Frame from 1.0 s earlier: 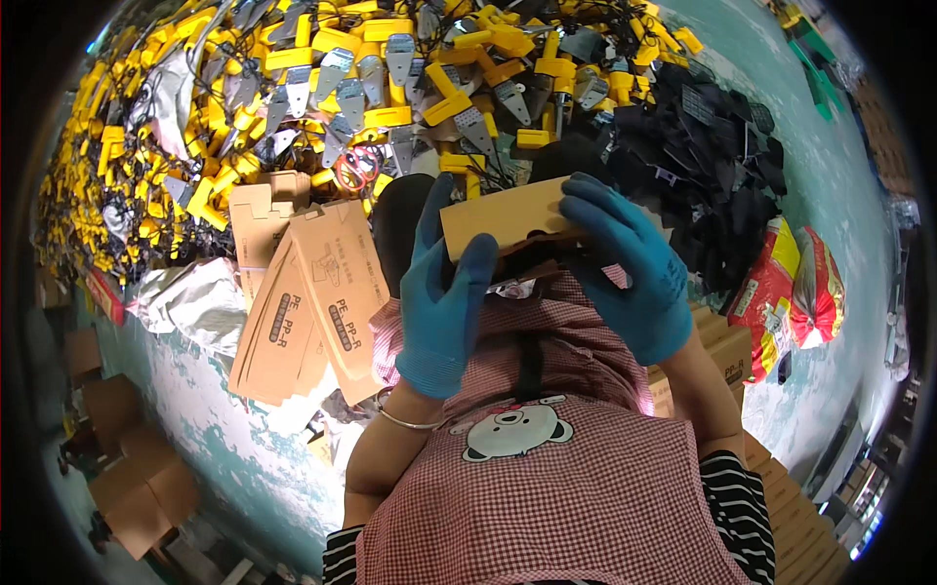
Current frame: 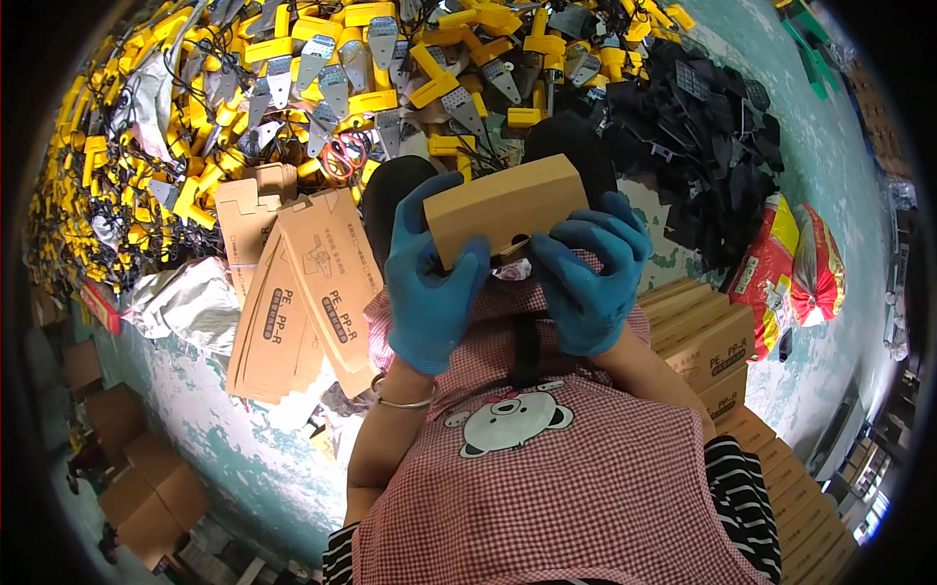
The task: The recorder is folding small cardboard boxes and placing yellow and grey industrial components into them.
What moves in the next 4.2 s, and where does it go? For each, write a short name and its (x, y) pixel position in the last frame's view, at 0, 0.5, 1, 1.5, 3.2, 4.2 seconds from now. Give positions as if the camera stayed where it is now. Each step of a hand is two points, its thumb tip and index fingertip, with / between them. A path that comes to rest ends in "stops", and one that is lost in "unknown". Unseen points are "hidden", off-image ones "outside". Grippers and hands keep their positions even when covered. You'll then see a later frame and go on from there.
brown printed cardboard box: (505, 212) (495, 201) (500, 209) (499, 221) (719, 112) (684, 340)
left hand: (481, 242)/(480, 213) (473, 214)/(466, 190) (481, 237)/(467, 195) (503, 281)/(486, 215) (612, 67)/(582, 17) (308, 221)/(293, 205)
right hand: (541, 262)/(538, 242) (523, 250)/(513, 222) (520, 269)/(521, 250) (561, 253)/(555, 194) (737, 267)/(767, 189) (724, 357)/(742, 348)

